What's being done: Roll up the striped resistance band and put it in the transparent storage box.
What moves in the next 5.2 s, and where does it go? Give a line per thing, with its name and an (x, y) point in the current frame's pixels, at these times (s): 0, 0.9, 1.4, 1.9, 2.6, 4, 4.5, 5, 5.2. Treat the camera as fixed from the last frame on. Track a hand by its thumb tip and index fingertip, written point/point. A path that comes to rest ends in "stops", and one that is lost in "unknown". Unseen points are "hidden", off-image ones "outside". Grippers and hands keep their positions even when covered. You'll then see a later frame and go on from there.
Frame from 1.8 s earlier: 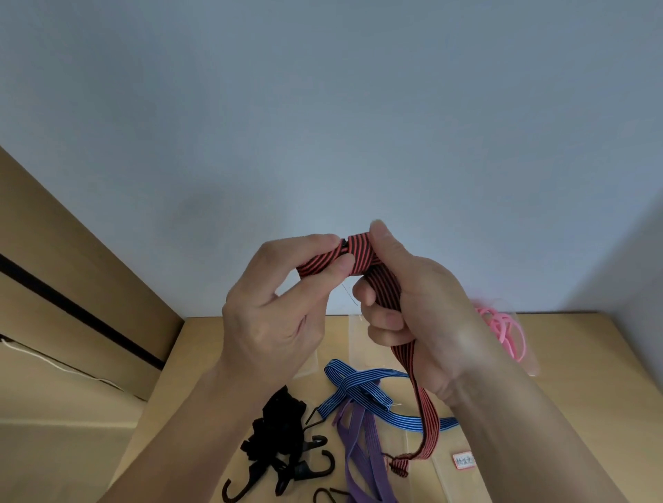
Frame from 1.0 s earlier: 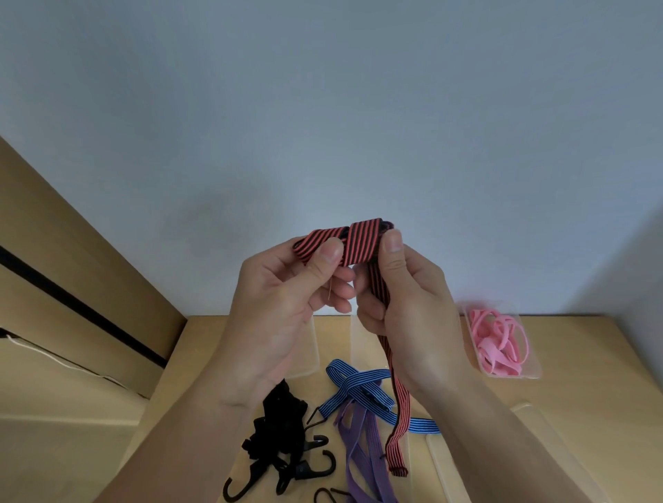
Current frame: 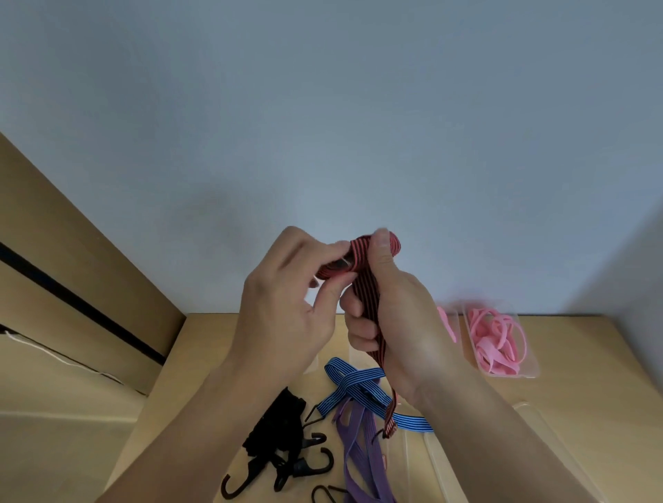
red and black striped band: (363, 260) (368, 270) (340, 275) (340, 258) (344, 258) (308, 274) (357, 299) (346, 286) (345, 290)
left hand: (342, 268)/(342, 249) (331, 283)/(345, 266) (333, 265)/(352, 265) (322, 236)/(356, 231) (338, 239)/(346, 206) (313, 247)/(332, 269) (368, 317)/(366, 239) (349, 312)/(338, 260) (329, 305)/(340, 260)
right hand: (372, 230)/(349, 291) (352, 246)/(337, 288) (318, 278)/(318, 339) (332, 280)/(354, 321) (338, 270)/(336, 328) (343, 293)/(347, 288) (353, 276)/(345, 299) (358, 264)/(356, 322) (353, 261)/(353, 311)

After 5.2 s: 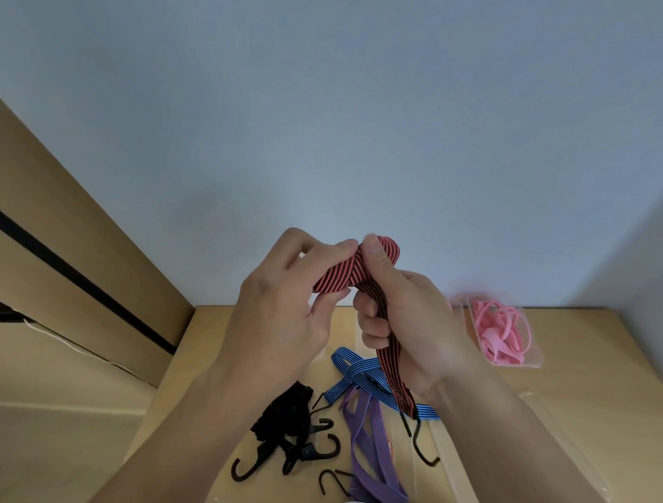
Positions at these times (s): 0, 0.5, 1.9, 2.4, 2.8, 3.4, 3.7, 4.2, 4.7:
red and black striped band: (356, 269) (355, 255) (366, 242) (359, 259) (343, 226) (334, 229) (377, 243) (348, 245) (354, 255)
left hand: (340, 285)/(351, 241) (351, 264)/(340, 239) (367, 249)/(370, 241) (364, 272)/(370, 244) (345, 227)/(355, 208) (338, 236)/(340, 215) (360, 266)/(369, 220) (376, 259)/(377, 231) (378, 258)/(376, 229)
right hand: (364, 239)/(364, 289) (359, 239)/(365, 279) (381, 229)/(362, 277) (368, 254)/(353, 287) (352, 273)/(345, 292) (373, 253)/(366, 249) (376, 259)/(363, 261) (385, 238)/(356, 262) (396, 231)/(383, 254)

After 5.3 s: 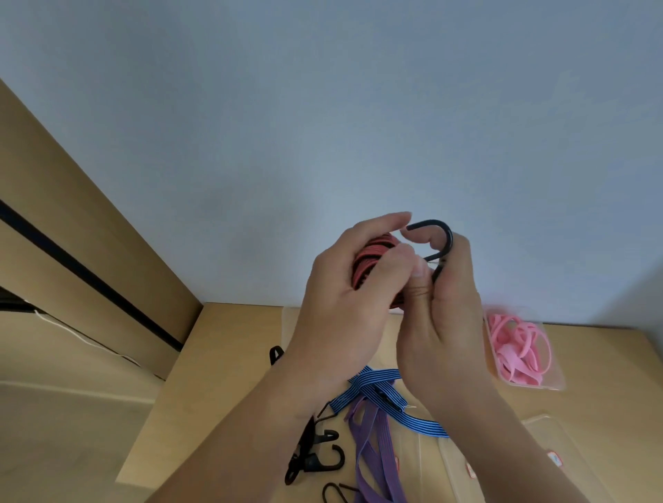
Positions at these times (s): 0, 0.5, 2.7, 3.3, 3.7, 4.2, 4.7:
red and black striped band: (375, 261) (397, 267) (386, 270) (377, 268) (365, 289) (342, 266) (372, 277)
left hand: (410, 253)/(420, 223) (402, 217)/(422, 230) (414, 302)/(411, 220) (416, 277)/(416, 247) (390, 310)/(399, 267) (368, 273)/(375, 242) (369, 274)/(373, 240)
right hand: (417, 249)/(403, 243) (425, 256)/(406, 237) (409, 273)/(406, 202) (414, 276)/(404, 224) (387, 286)/(358, 248) (359, 294)/(353, 222) (399, 288)/(393, 255)

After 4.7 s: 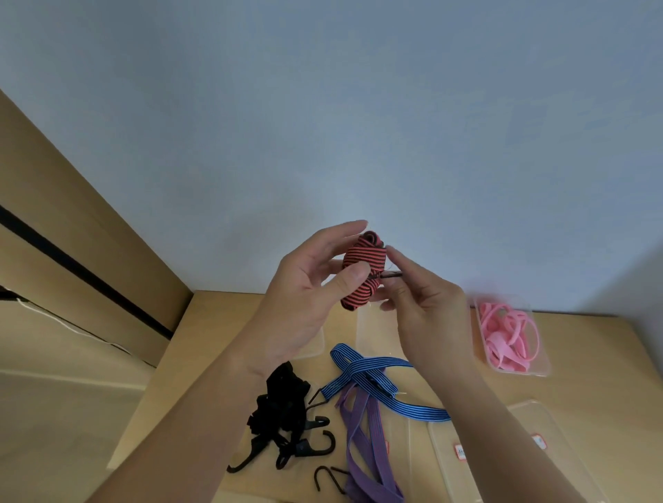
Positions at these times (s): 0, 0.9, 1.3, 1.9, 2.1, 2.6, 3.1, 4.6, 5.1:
red and black striped band: (364, 265) (371, 310) stops
blue and black striped band: (365, 374) (365, 374) (365, 374) (365, 374) (365, 374) (365, 374) (367, 373) (354, 339) (365, 308)
left hand: (359, 263)/(365, 227) (375, 302)/(373, 288) (372, 309)/(374, 299) (374, 308)/(371, 304) (373, 308)/(367, 300) (343, 352)/(335, 334) (315, 410)/(311, 413) (341, 328)/(345, 319) (349, 271)/(357, 281)
right hand: (391, 277)/(385, 243) (364, 314)/(373, 301) (371, 315)/(375, 304) (374, 319)/(368, 320) (380, 315)/(374, 312) (390, 360)/(395, 351) (381, 429)/(381, 440) (332, 348)/(344, 323) (351, 279)/(340, 278)

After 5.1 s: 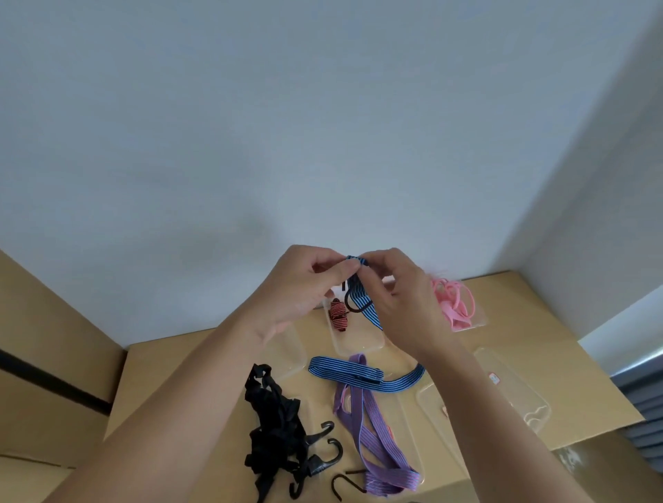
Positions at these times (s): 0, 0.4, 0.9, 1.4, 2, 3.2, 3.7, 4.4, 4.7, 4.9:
blue and black striped band: (363, 297) (373, 284) (393, 264) (361, 206) (367, 214) (351, 200) (344, 218) (334, 193) (332, 198) (333, 192)
left hand: (352, 261)/(359, 269) (355, 205)/(359, 216) (349, 184)/(357, 188) (359, 212)/(355, 196) (365, 220)/(358, 203) (340, 193)/(331, 168) (351, 223)/(353, 207) (323, 185)/(327, 162) (312, 173)/(312, 169) (298, 174)/(295, 177)
right hand: (359, 266)/(356, 264) (360, 244)/(356, 251) (380, 219)/(372, 230) (376, 206)/(379, 225) (384, 197)/(370, 187) (372, 204)/(373, 190) (356, 214)/(366, 207) (352, 204)/(344, 188) (351, 204)/(349, 192) (365, 202)/(359, 185)

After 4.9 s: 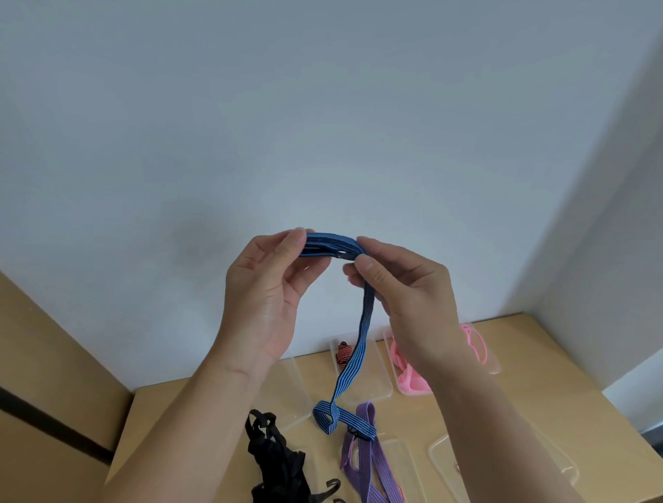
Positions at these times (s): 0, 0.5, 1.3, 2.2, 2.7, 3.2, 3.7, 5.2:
blue and black striped band: (337, 247) (355, 275) (345, 267) (339, 253) (401, 306) (379, 271) (379, 258) (374, 266)
left hand: (302, 237)/(300, 238) (351, 260)/(342, 258) (341, 278)/(327, 252) (352, 267)/(336, 242) (389, 295)/(395, 265) (368, 264)/(363, 246) (365, 275)/(360, 252) (340, 262)/(346, 253)
right hand: (365, 260)/(360, 244) (367, 254)/(358, 246) (361, 293)/(358, 257) (369, 252)/(356, 247) (387, 271)/(358, 260) (404, 240)/(362, 279) (380, 254)/(387, 283) (387, 246)/(356, 270)

